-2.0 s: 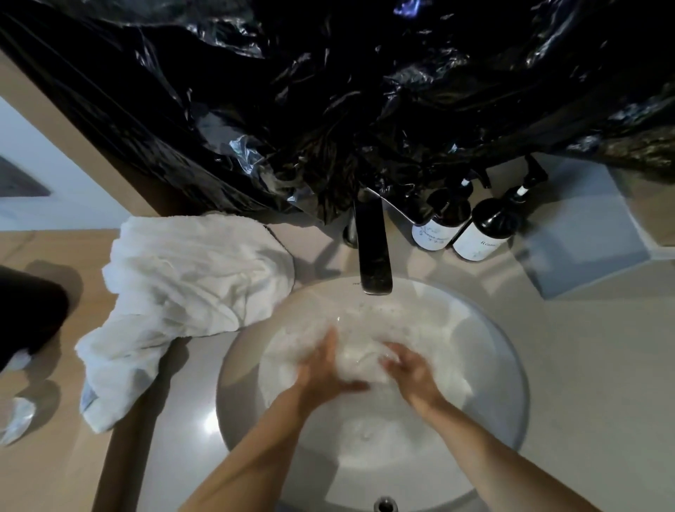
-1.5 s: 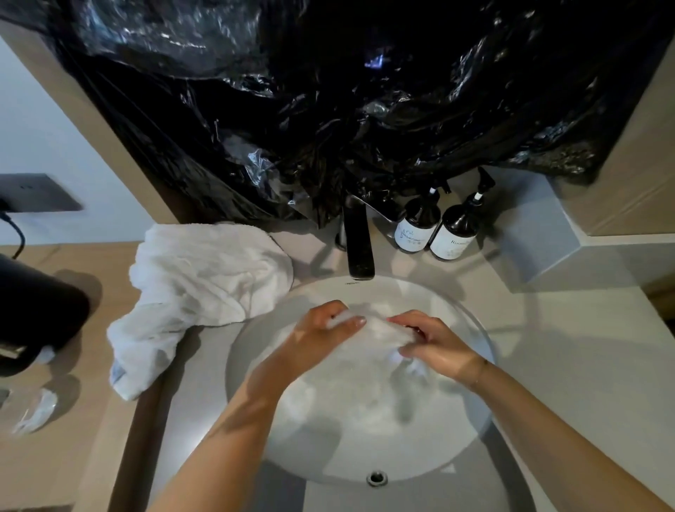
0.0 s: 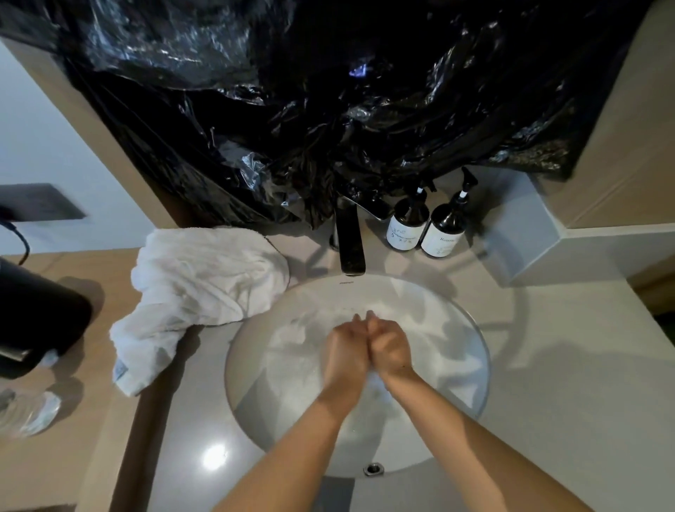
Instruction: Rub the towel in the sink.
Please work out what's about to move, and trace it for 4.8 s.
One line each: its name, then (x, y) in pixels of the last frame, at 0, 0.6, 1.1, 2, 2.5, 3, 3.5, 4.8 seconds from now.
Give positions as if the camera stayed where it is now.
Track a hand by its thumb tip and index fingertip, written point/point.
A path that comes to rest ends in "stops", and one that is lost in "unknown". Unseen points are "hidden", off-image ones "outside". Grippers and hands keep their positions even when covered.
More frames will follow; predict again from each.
wet white towel: (367, 375) (360, 364) (360, 359) (375, 376) (370, 375) (354, 369) (360, 372) (370, 380)
left hand: (351, 318)/(368, 342) (343, 320)/(345, 339) (363, 332)/(360, 347) (353, 324)/(366, 349) (350, 321)/(364, 343) (347, 348)/(346, 360) (340, 340)/(347, 349) (342, 312)/(359, 332)
right hand: (366, 313)/(353, 342) (363, 330)/(366, 349) (358, 356)/(360, 358) (369, 308)/(360, 335) (367, 313)/(357, 338) (365, 351)/(367, 360) (355, 335)/(369, 355) (363, 312)/(357, 343)

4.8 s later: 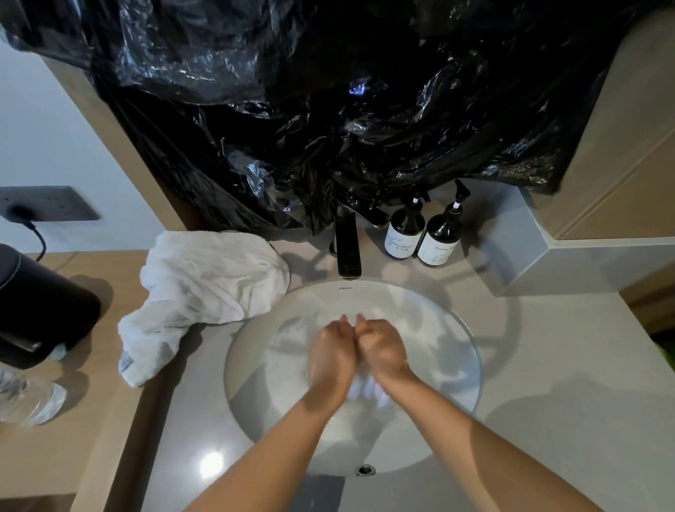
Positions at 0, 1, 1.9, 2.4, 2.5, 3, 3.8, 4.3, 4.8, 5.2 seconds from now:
wet white towel: (363, 380) (351, 368) (380, 333) (357, 363) (353, 370) (352, 380) (344, 369) (350, 348) (358, 372) (357, 376)
left hand: (338, 314)/(354, 334) (321, 348)/(322, 354) (367, 348)/(354, 340) (327, 380)/(325, 364) (321, 398)/(319, 388) (344, 358)/(334, 373) (326, 329)/(330, 345) (350, 308)/(353, 324) (338, 314)/(355, 337) (336, 323)/(356, 342)
right hand: (359, 315)/(352, 344) (374, 344)/(375, 347) (415, 295)/(416, 315) (404, 366)/(395, 361) (386, 387)/(377, 360) (365, 369)/(360, 375) (352, 342)/(347, 349) (349, 311)/(352, 336) (354, 313)/(345, 339) (349, 317)/(340, 344)

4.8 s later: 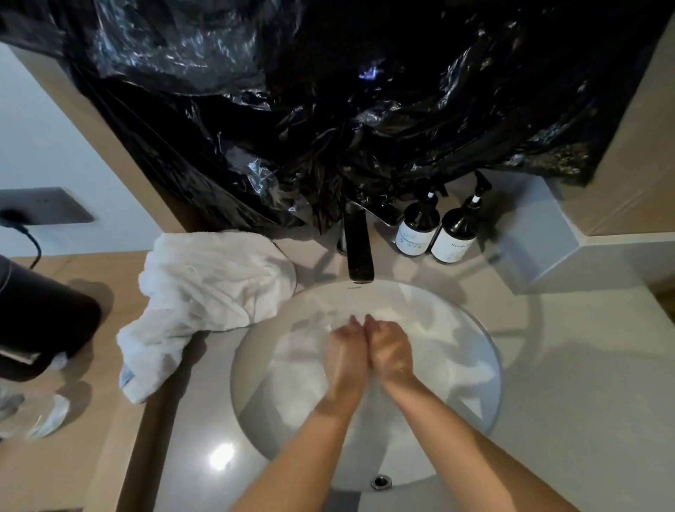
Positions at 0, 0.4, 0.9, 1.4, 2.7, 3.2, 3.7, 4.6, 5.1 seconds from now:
wet white towel: (371, 380) (371, 384) (356, 369) (362, 362) (369, 384) (359, 381) (361, 371) (373, 379) (376, 387)
left hand: (348, 319)/(368, 343) (347, 328)/(369, 348) (339, 320)/(341, 341) (351, 333)/(354, 339) (339, 326)/(359, 346) (345, 332)/(354, 351) (352, 341)/(343, 348) (357, 307)/(369, 333) (348, 322)/(365, 347)
right hand: (366, 317)/(356, 345) (360, 321)/(352, 350) (352, 328)/(357, 347) (358, 329)/(354, 342) (355, 313)/(353, 335) (362, 335)/(354, 354) (355, 345)/(354, 351) (366, 309)/(363, 338) (361, 309)/(365, 340)

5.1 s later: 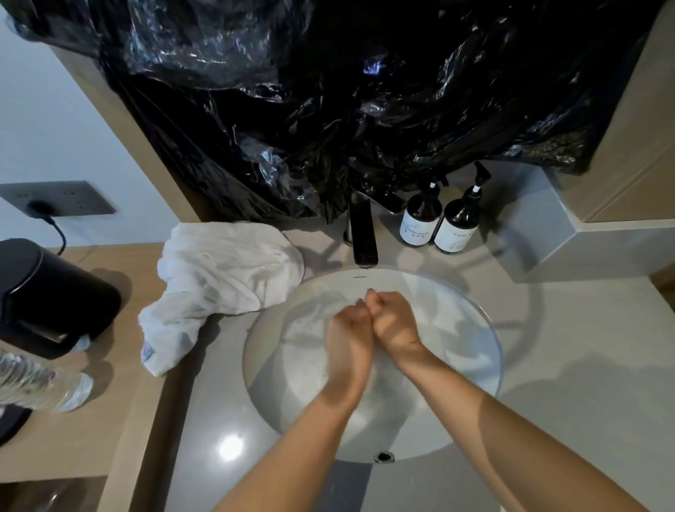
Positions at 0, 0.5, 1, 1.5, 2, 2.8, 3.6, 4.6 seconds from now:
wet white towel: (380, 364) (371, 362) (366, 361) (362, 345) (365, 368) (364, 346) (387, 325) (373, 361)
left hand: (353, 304)/(369, 327) (341, 300)/(360, 320) (340, 308)/(354, 334) (347, 311)/(331, 334) (379, 376)/(355, 339) (330, 321)/(346, 322) (309, 304)/(321, 305) (351, 374)/(348, 350)
right hand: (366, 293)/(369, 321) (361, 298)/(360, 322) (351, 293)/(354, 315) (375, 304)/(387, 328) (364, 369)/(374, 336) (397, 352)/(393, 354) (437, 284)/(444, 306) (391, 352)/(384, 335)

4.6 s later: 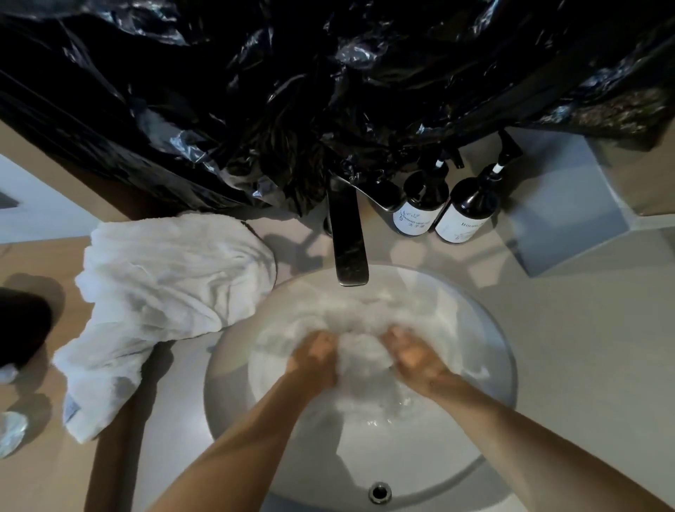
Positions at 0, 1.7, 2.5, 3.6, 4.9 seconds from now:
wet white towel: (363, 367) (363, 356) (362, 367) (378, 357) (359, 354)
left hand: (339, 384)/(335, 353) (355, 315)/(358, 324) (328, 362)/(314, 370) (368, 329)/(364, 345) (333, 342)/(331, 346)
right hand: (384, 358)/(375, 335) (384, 319)/(388, 328) (394, 316)/(402, 342) (394, 297)/(389, 315) (358, 341)/(358, 338)

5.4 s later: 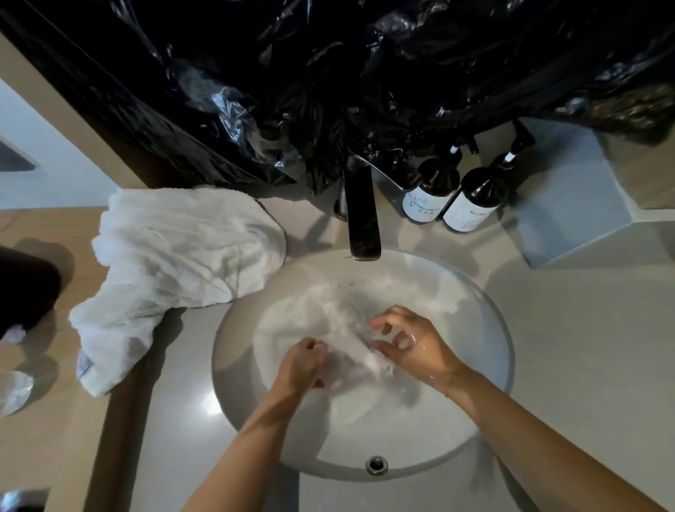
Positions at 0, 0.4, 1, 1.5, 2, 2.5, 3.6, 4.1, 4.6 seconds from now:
wet white towel: (346, 346) (346, 349) (354, 337) (362, 354) (343, 348) (353, 348) (353, 354) (352, 351) (353, 360)
left hand: (323, 349)/(328, 357) (349, 316)/(339, 314) (344, 306)/(349, 316) (345, 330)/(343, 354) (336, 338)/(334, 347) (339, 313)/(333, 326) (345, 345)/(330, 321) (337, 335)/(324, 332) (346, 350)/(337, 349)
right hand: (372, 344)/(367, 326) (349, 341)/(357, 327) (365, 314)/(361, 321) (380, 311)/(382, 327) (378, 334)/(344, 345) (345, 302)/(354, 318) (346, 349)/(362, 341) (367, 327)/(363, 339) (361, 345)/(367, 344)

